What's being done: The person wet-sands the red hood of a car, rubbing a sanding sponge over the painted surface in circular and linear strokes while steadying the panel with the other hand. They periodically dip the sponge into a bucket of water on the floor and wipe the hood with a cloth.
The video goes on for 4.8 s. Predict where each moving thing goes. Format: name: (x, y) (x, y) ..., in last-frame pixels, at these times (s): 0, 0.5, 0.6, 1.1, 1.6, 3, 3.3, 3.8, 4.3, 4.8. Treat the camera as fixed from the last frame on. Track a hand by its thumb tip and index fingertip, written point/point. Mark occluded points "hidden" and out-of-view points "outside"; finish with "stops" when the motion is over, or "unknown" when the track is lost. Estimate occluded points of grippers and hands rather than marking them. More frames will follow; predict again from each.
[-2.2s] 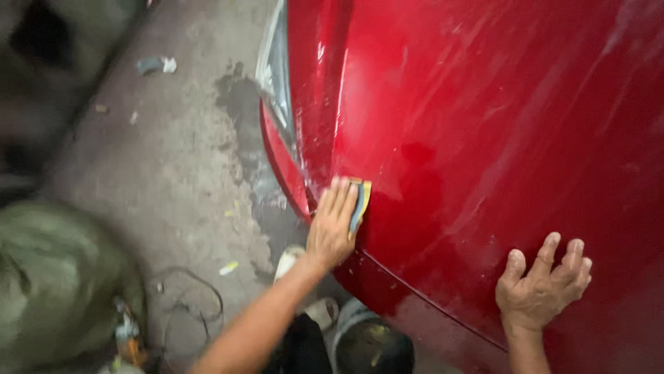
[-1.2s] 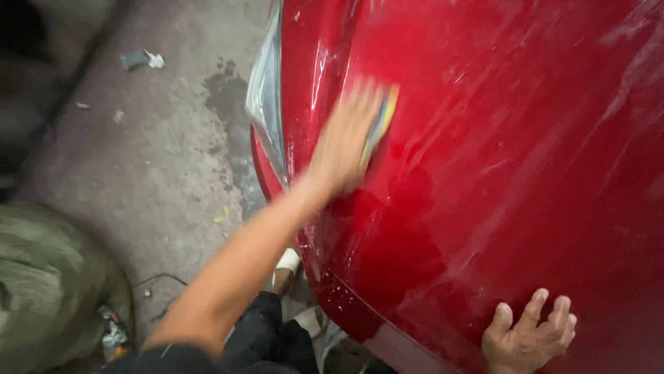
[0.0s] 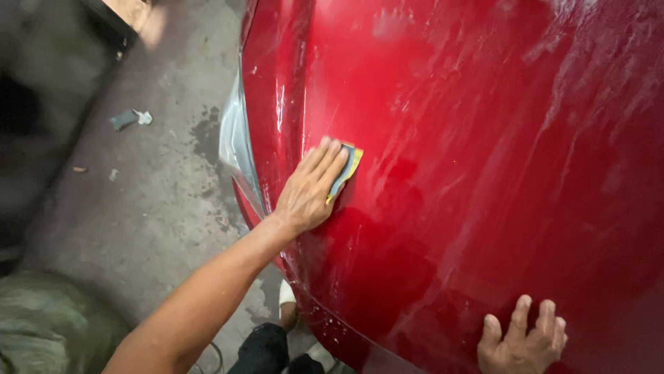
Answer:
grey and yellow sanding sponge: (344, 169) (352, 117) (338, 144) (327, 132) (332, 209) (390, 21) (374, 170) (412, 134) (360, 213) (348, 237)
left hand: (348, 170)/(349, 133) (349, 126)/(351, 85) (332, 150)/(335, 119) (325, 138)/(321, 106) (330, 209)/(335, 177) (395, 41)/(382, 6) (373, 185)/(381, 140) (424, 162)/(421, 114) (372, 239)/(356, 199) (362, 252)/(334, 221)
right hand: (488, 315)/(525, 302) (489, 318)/(525, 304) (490, 314)/(527, 303) (491, 319)/(526, 305) (490, 316)/(526, 302) (487, 318)/(522, 301) (487, 310)/(522, 296) (490, 312)/(523, 293) (500, 304)/(536, 281) (512, 304)/(548, 282)

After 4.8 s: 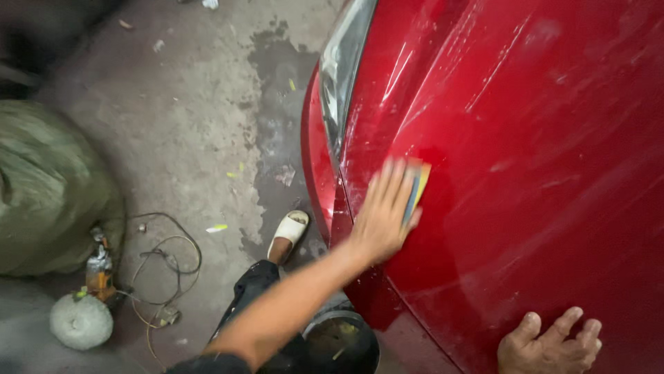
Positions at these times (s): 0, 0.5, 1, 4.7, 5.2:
grey and yellow sanding sponge: (414, 189) (398, 178) (393, 161) outside outside
left hand: (420, 209)/(408, 168) (397, 196)/(392, 162) (391, 176)/(386, 142) (412, 12)/outside (413, 13)/outside
right hand: (529, 316)/(576, 310) (540, 318)/(582, 327) (549, 329)/(599, 340) unknown

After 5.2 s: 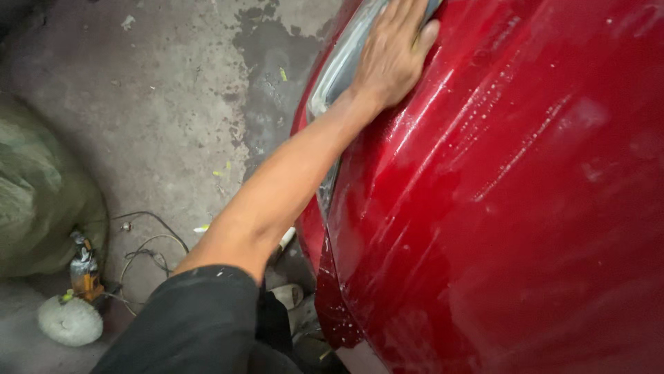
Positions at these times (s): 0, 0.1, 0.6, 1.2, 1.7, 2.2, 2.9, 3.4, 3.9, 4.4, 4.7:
grey and yellow sanding sponge: (431, 9) (407, 83) (405, 87) (463, 157) (540, 117) (396, 282) (408, 300) outside (448, 266) outside (407, 296)
left hand: (423, 43)/(416, 1) (399, 115)/(396, 70) (411, 119)/(398, 73) (458, 198)/(455, 148) (521, 151)/(537, 98) (402, 297)/(430, 259) (409, 302)/(440, 278) outside (448, 275)/(485, 255) outside (405, 292)/(433, 280)

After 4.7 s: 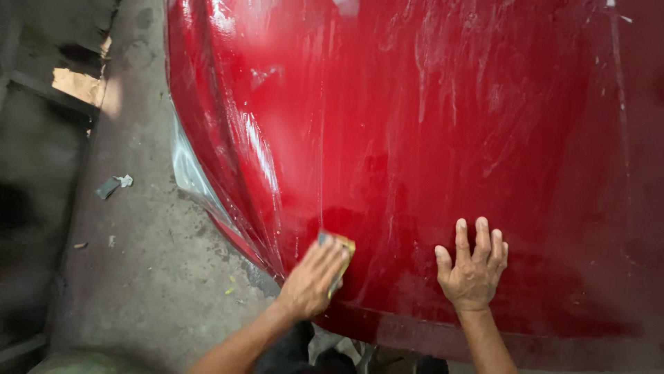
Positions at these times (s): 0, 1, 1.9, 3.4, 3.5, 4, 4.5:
grey and yellow sanding sponge: (340, 260) (372, 125) (352, 15) hidden hidden (374, 236) outside
left hand: (338, 259)/(346, 234) (362, 138)/(376, 112) (353, 34)/(343, 6) unknown
right hand: (437, 247)/(459, 225) (438, 253)/(461, 231) (442, 257)/(466, 235) (446, 267)/(470, 244) (445, 262)/(468, 239) (421, 257)/(447, 236) outside/(407, 369)

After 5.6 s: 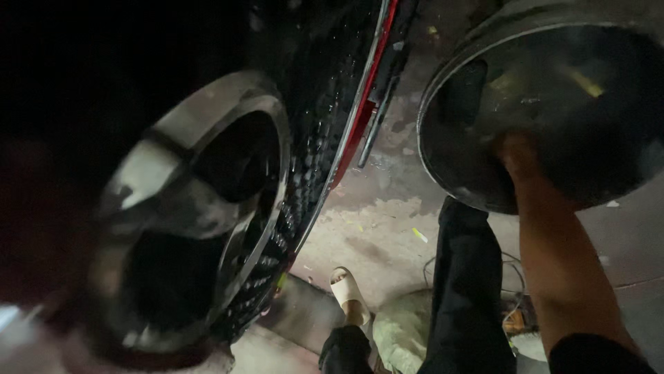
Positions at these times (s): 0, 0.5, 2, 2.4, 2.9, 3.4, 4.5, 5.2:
right hand: (481, 127)/(485, 115) (497, 169)/(487, 146) outside outside outside outside outside outside

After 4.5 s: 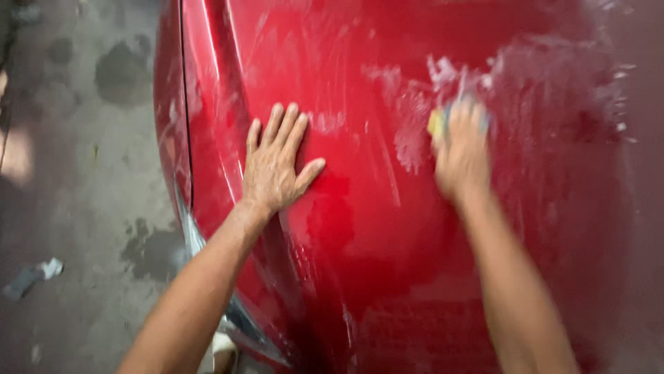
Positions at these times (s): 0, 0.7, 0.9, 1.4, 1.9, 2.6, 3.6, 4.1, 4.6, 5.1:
grey and yellow sanding sponge: (454, 122) (424, 124) (429, 290) (407, 144) (411, 102) (413, 93) (451, 239) (417, 46) (390, 133) (413, 273)
left hand: (323, 162)/(300, 115) (325, 160)/(302, 115) (324, 157)/(304, 115) (323, 156)/(307, 115) (328, 156)/(313, 116) (331, 159)/(315, 118) (321, 159)/(304, 119) stops
right hand: (442, 135)/(459, 106) (411, 148)/(426, 113) (408, 294)/(421, 262) (396, 166)/(407, 131) (400, 123)/(412, 89) (402, 114)/(413, 88) (433, 252)/(448, 222) (400, 66)/(417, 34) (380, 154)/(387, 119) (397, 288)/(402, 253)

